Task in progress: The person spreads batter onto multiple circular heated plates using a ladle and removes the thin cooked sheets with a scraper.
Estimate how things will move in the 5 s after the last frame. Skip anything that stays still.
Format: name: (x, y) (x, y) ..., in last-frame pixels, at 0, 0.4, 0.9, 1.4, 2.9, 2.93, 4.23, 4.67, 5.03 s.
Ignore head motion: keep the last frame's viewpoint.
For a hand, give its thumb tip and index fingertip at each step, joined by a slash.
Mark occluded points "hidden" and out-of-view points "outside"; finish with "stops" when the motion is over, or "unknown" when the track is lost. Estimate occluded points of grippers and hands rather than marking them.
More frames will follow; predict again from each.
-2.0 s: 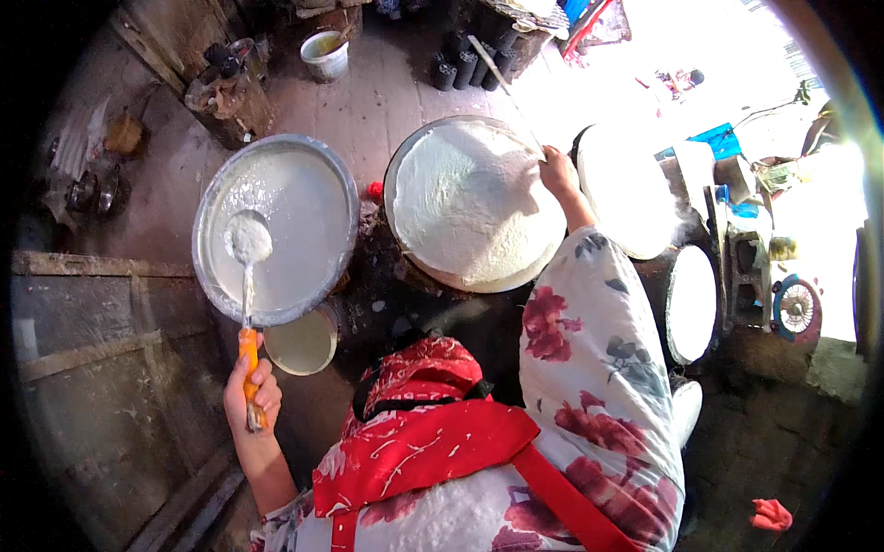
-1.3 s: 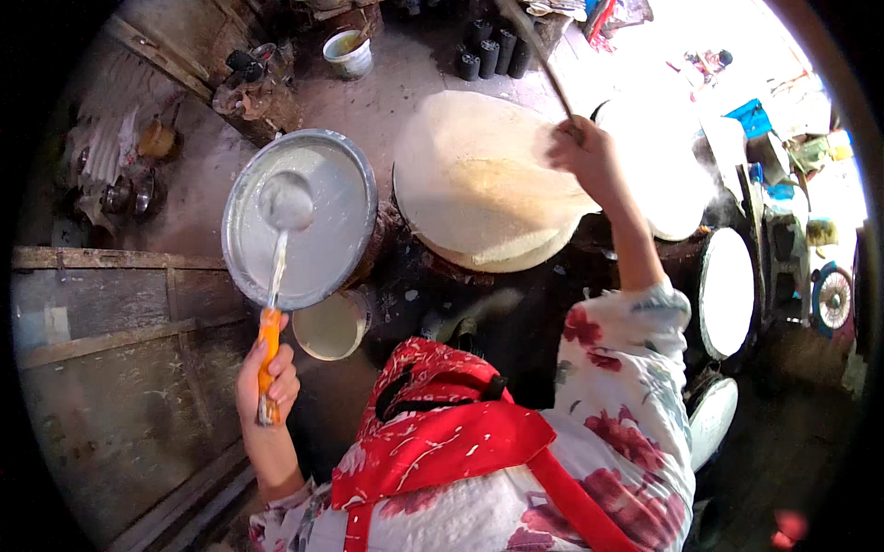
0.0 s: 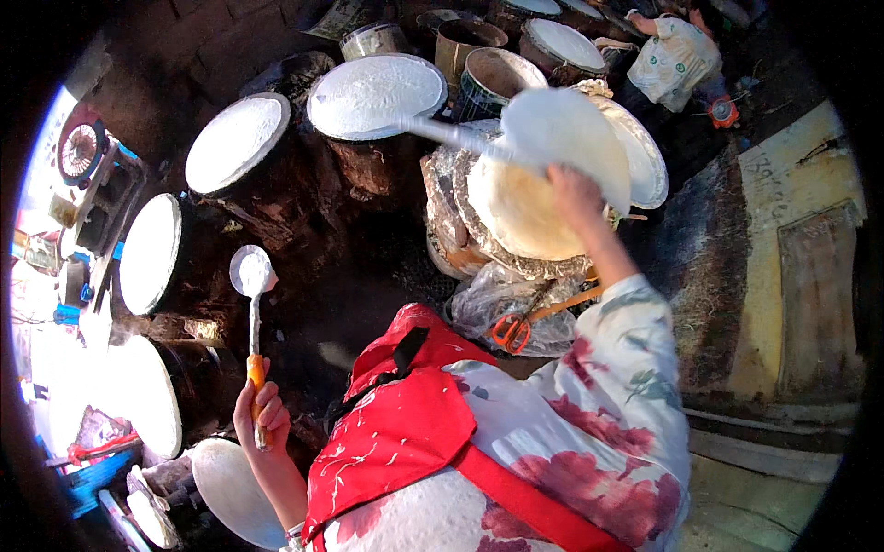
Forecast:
metal ladle with orange handle: (254, 338) (248, 348) (237, 431) (377, 540) outside outside outside outside (228, 510)
long metal scraper knife: (477, 144) (449, 181) (284, 272) (260, 372) outside outside (246, 490) (241, 459) (224, 419)
thin round cooked sheet: (564, 149) (525, 186) (525, 186) hidden hidden hidden hidden hidden hidden
left hand: (245, 384)/(261, 361) (241, 392)/(256, 369) (268, 471)/(260, 438) (400, 533)/(385, 523) outside outside outside outside (249, 507)/(241, 501)
right hand: (551, 175)/(550, 174) (508, 237)/(511, 223) (356, 280)/(365, 277) (306, 332)/(311, 324) (394, 544)/(390, 532) (393, 540)/(389, 528) (267, 444)/(285, 436) (267, 423)/(275, 421) (259, 396)/(257, 400)

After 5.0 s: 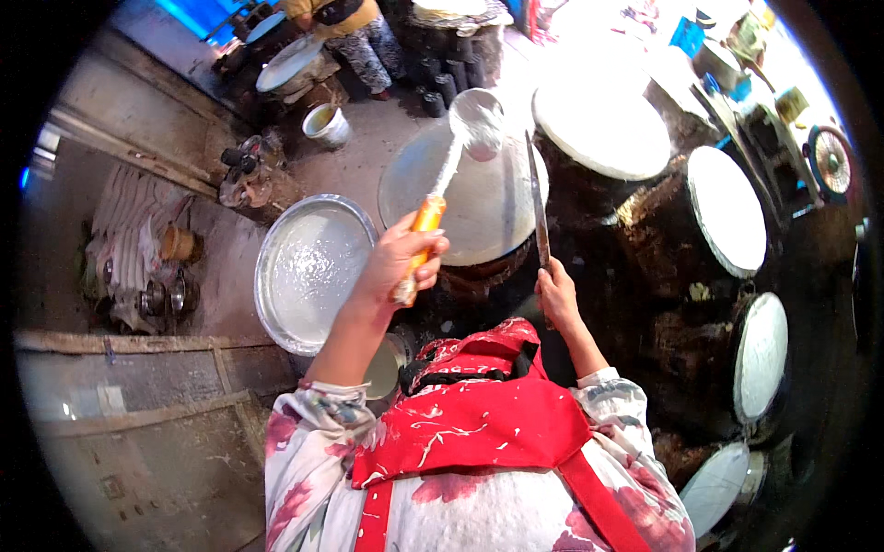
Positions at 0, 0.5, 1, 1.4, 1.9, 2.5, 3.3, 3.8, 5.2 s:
metal ladle with orange handle: (441, 186) (480, 172) (428, 177) (395, 203) (394, 227) (386, 231) (382, 256) (409, 305) (398, 256)
long metal scraper knife: (537, 207) (528, 210) (488, 179) (484, 168) (480, 162) (475, 149) (479, 221) (538, 234) (470, 269)
left hand: (435, 230)/(445, 209) (467, 222)/(465, 185) (426, 230)/(416, 193) (397, 260)/(384, 223) (388, 296)/(373, 257) (400, 283)/(398, 267) (396, 296)/(401, 286) (408, 356)/(419, 343) (403, 306)/(411, 291)
right hand: (540, 271)/(538, 261) (519, 268)/(526, 255) (504, 237)/(506, 231) (518, 221)/(520, 216) (519, 217)/(520, 206) (528, 194)/(526, 184) (559, 238)/(543, 227) (578, 312)/(575, 299) (523, 320)/(527, 318)

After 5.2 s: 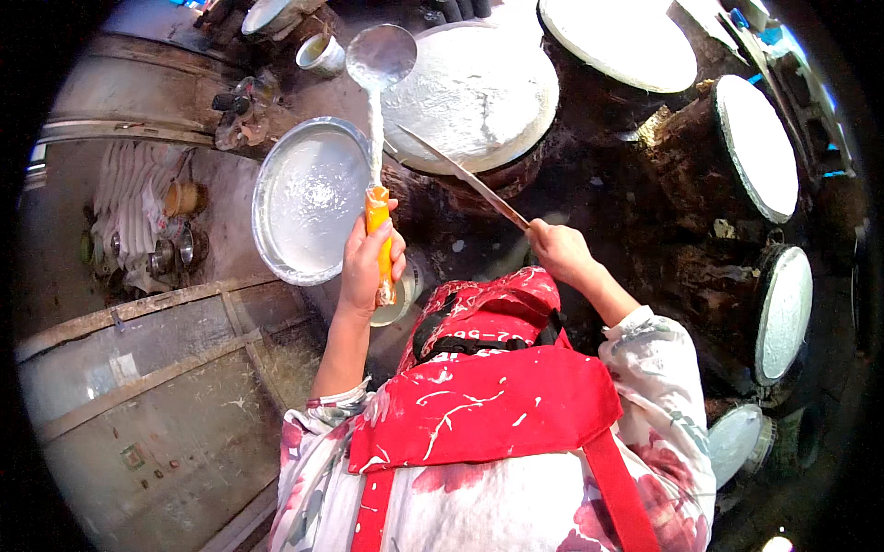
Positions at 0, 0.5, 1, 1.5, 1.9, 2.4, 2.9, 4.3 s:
metal ladle with orange handle: (377, 166) (390, 169) (393, 158) (437, 96) (408, 147) (383, 168) (327, 170) (641, 154)
long metal scraper knife: (470, 179) (532, 107) (555, 62) (510, 86) (499, 123) (446, 134) (530, 86) (705, 77)
left hand: (385, 221)/(396, 204) (396, 219)/(410, 204) (399, 209)/(417, 194) (436, 140)/(455, 134) (425, 190)/(422, 183) (378, 205)/(397, 196) (313, 208)/(342, 193) (616, 172)/(631, 181)
right hand: (531, 236)/(536, 234) (590, 159)/(596, 162) (585, 115)/(589, 121) (559, 129)/(561, 131) (537, 187)/(545, 191) (475, 205)/(484, 209) (547, 155)/(553, 156) (718, 124)/(719, 123)

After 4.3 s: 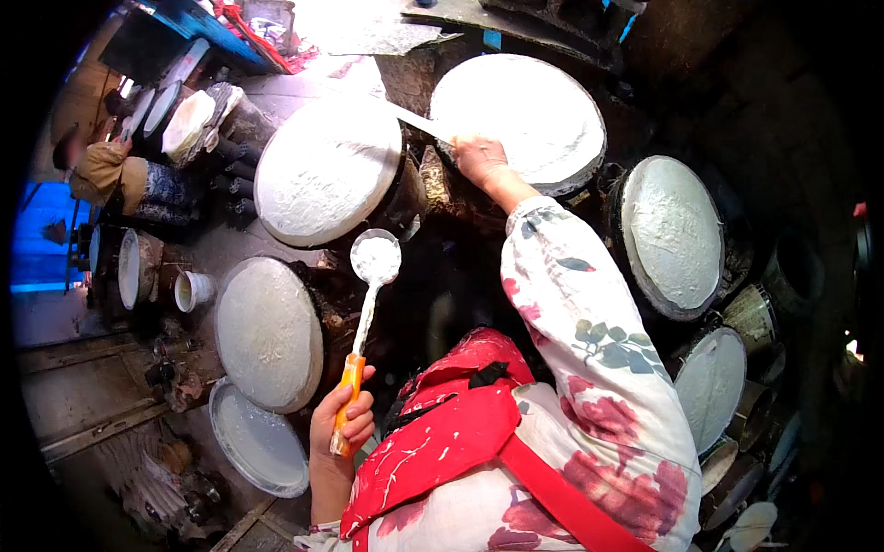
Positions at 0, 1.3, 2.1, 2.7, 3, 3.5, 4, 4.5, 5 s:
metal ladle with orange handle: (360, 338) (450, 415) (456, 410) (422, 364) (420, 356) (436, 347) (490, 415) (501, 444) (524, 447)
long metal scraper knife: (412, 120) hidden outside (613, 235) (576, 176) hidden outside outside outside
thin round cooked sheet: (518, 120) outside outside outside outside outside outside hidden hidden
thin round cooked sheet: (671, 232) (671, 232) (671, 232) (671, 232) (666, 240) (772, 347) (678, 551) (584, 543) (591, 544)
left hand: (344, 387)/(368, 370) (412, 417)/(435, 425) (418, 413)/(442, 422) (394, 392)/(417, 389) (395, 390)/(418, 383) (405, 373)/(428, 370) (452, 419)/(471, 424) (468, 447)/(484, 450) (490, 453)/(508, 455)
right hand: (458, 151)/(459, 146) outside outside (628, 322)/(633, 319) (621, 245)/(627, 241) (807, 401)/(803, 394) outside outside outside

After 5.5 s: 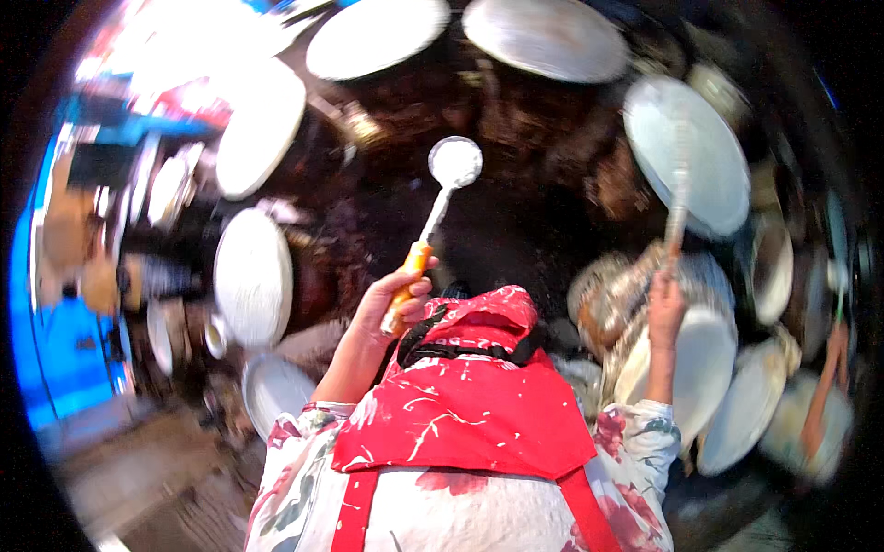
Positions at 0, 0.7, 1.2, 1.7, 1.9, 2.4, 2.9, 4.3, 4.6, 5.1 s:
metal ladle with orange handle: (427, 232) (305, 423) (337, 422) (276, 483) (281, 492) (283, 446) (215, 285) (365, 15) (337, 22) (320, 38)
long metal scraper knife: (678, 193) (426, 310) (341, 372) (261, 444) (256, 495) (278, 331) (400, 151) (416, 17) (431, 6) (391, 21)
left hand: (411, 273)/(433, 263) (318, 430)/(327, 431) (348, 435)/(358, 434) (300, 501)/(305, 490) (304, 503)/(307, 489) (295, 453)/(303, 446) (220, 317)/(232, 296) (361, 45)/(361, 27) (338, 52)/(333, 32) (323, 70)/(312, 50)
right hand: (660, 287)/(658, 289) (484, 300)/(492, 290) (372, 364)/(393, 364) (299, 431)/(317, 433) (286, 450)/(291, 441) (336, 338)/(354, 343) (435, 210)/(434, 211) (423, 56)/(430, 53) (437, 44)/(441, 42) (418, 38)/(420, 40)

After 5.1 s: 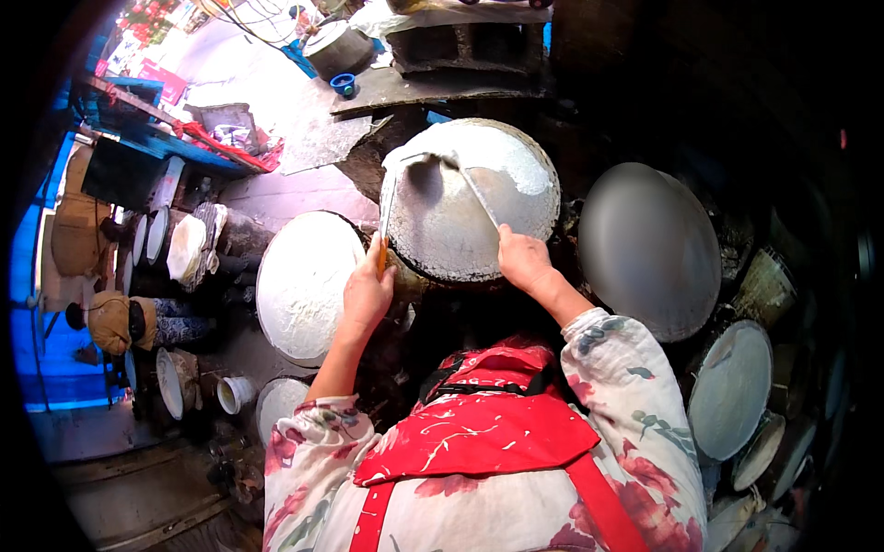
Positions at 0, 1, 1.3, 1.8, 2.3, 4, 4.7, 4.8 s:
metal ladle with orange handle: (387, 214) (363, 276) (363, 298) (391, 307) (376, 286) (402, 274) stops
long metal scraper knife: (477, 196) (474, 176) (474, 143) (503, 257) (437, 273) (558, 203) (539, 182) (502, 224)
left hand: (390, 271)/(376, 234) (389, 336)/(360, 308) (391, 351)/(358, 326) (407, 369)/(379, 338) (387, 356)/(374, 324) (408, 316)/(408, 294) (403, 310)/(408, 303) (405, 308)/(409, 301)
right hand: (509, 241)/(508, 237) (524, 197)/(521, 194) (539, 178)/(531, 171) (590, 287)/(579, 271) (474, 328)/(478, 327) (556, 270)/(561, 274) (555, 246)/(557, 250) (526, 262)/(527, 264)

